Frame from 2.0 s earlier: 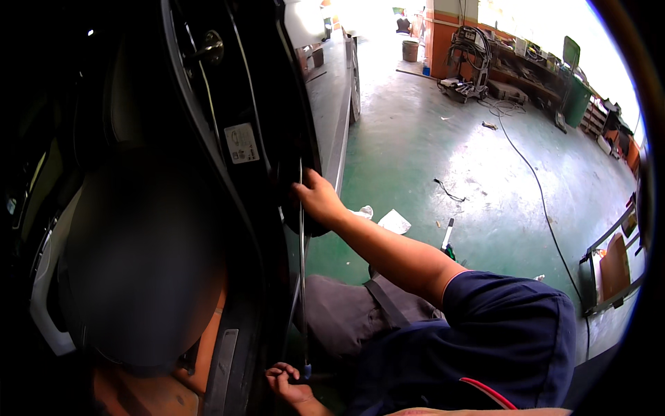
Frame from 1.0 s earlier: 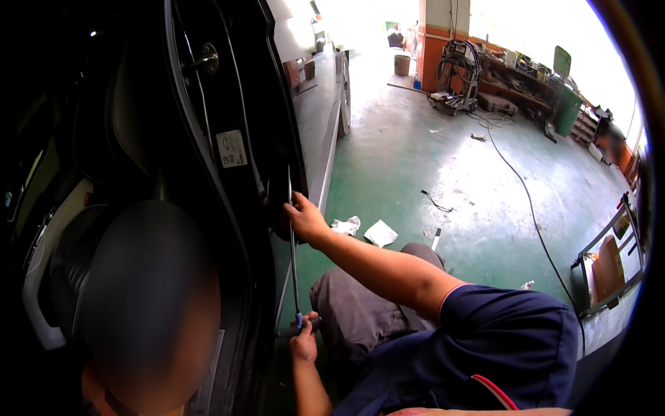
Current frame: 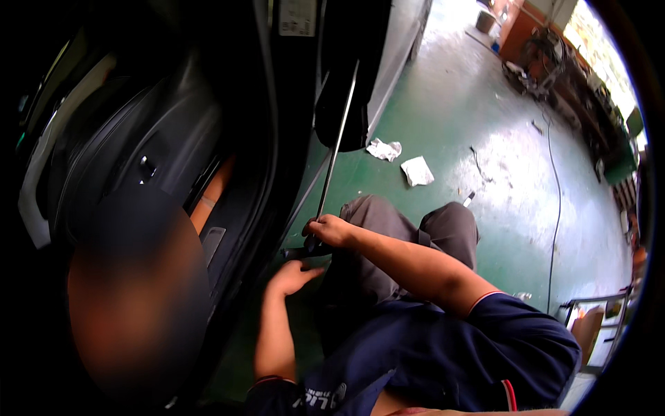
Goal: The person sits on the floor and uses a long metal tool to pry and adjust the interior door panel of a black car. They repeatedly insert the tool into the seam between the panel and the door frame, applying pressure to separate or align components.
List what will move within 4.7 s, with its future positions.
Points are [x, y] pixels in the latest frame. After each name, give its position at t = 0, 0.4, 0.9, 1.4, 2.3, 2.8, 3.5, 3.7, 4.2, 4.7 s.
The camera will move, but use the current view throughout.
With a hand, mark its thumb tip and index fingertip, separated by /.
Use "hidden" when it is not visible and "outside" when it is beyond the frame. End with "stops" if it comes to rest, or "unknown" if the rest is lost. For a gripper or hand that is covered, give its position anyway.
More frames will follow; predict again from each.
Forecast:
long metal T-handle pry rod: [332, 164] [321, 158] [324, 153] [320, 153] [328, 149] stops
left hand: [317, 263]/[313, 265] [336, 162]/[340, 164] [333, 150]/[339, 168] [328, 149]/[338, 161] [334, 140]/[347, 147] [335, 137]/[347, 145] [334, 141]/[345, 152] stops
right hand: [307, 226]/[304, 234] [299, 237]/[295, 245] [292, 237]/[298, 248] [297, 233]/[296, 244] [301, 217]/[305, 233] [304, 217]/[304, 233] [304, 222]/[305, 237] stops

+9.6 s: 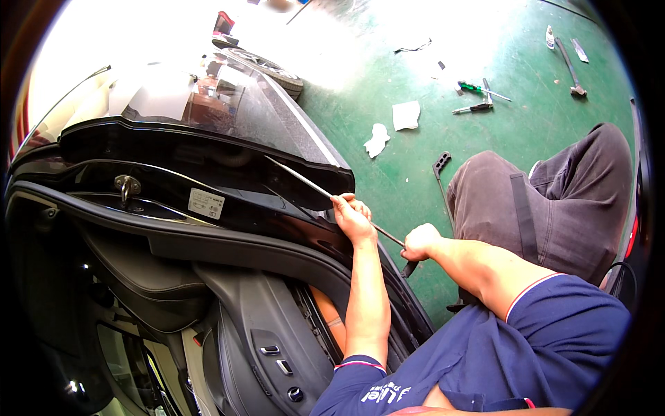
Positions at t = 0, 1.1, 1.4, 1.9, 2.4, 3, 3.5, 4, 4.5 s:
right hand: [406, 253]/[416, 252] [405, 254]/[416, 254] [406, 253]/[415, 253] [409, 253]/[422, 232] [405, 246]/[416, 238] [408, 250]/[420, 242] [405, 250]/[417, 242] stops

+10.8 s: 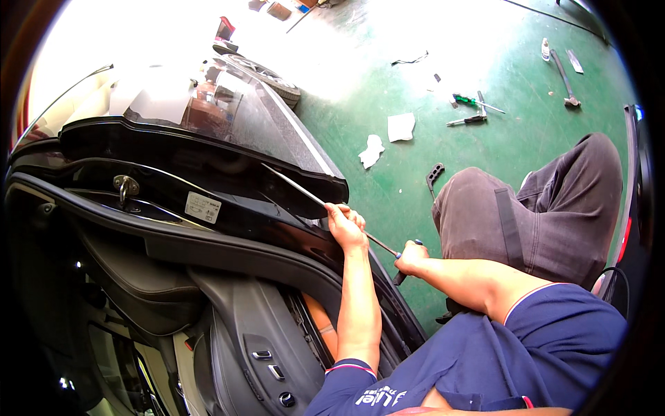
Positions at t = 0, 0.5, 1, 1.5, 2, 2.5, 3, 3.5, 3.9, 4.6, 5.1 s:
right hand: [398, 260]/[410, 251] [401, 259]/[413, 252] [397, 261]/[408, 253] [399, 263]/[413, 247] [409, 248]/[419, 253] stops

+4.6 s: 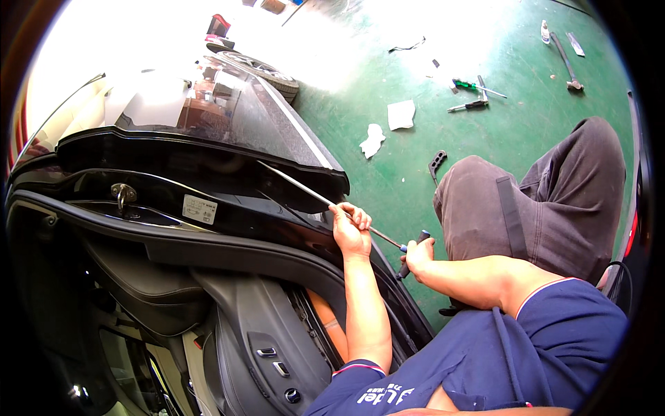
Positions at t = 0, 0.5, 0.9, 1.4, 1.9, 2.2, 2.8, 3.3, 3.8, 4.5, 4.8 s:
right hand: [413, 242]/[422, 242] [411, 239]/[421, 240] [410, 237]/[421, 238] [414, 241]/[423, 241] [409, 235]/[418, 237] [408, 234]/[418, 236] [409, 233]/[418, 235] [411, 238]/[421, 240] [408, 233]/[417, 235] stops

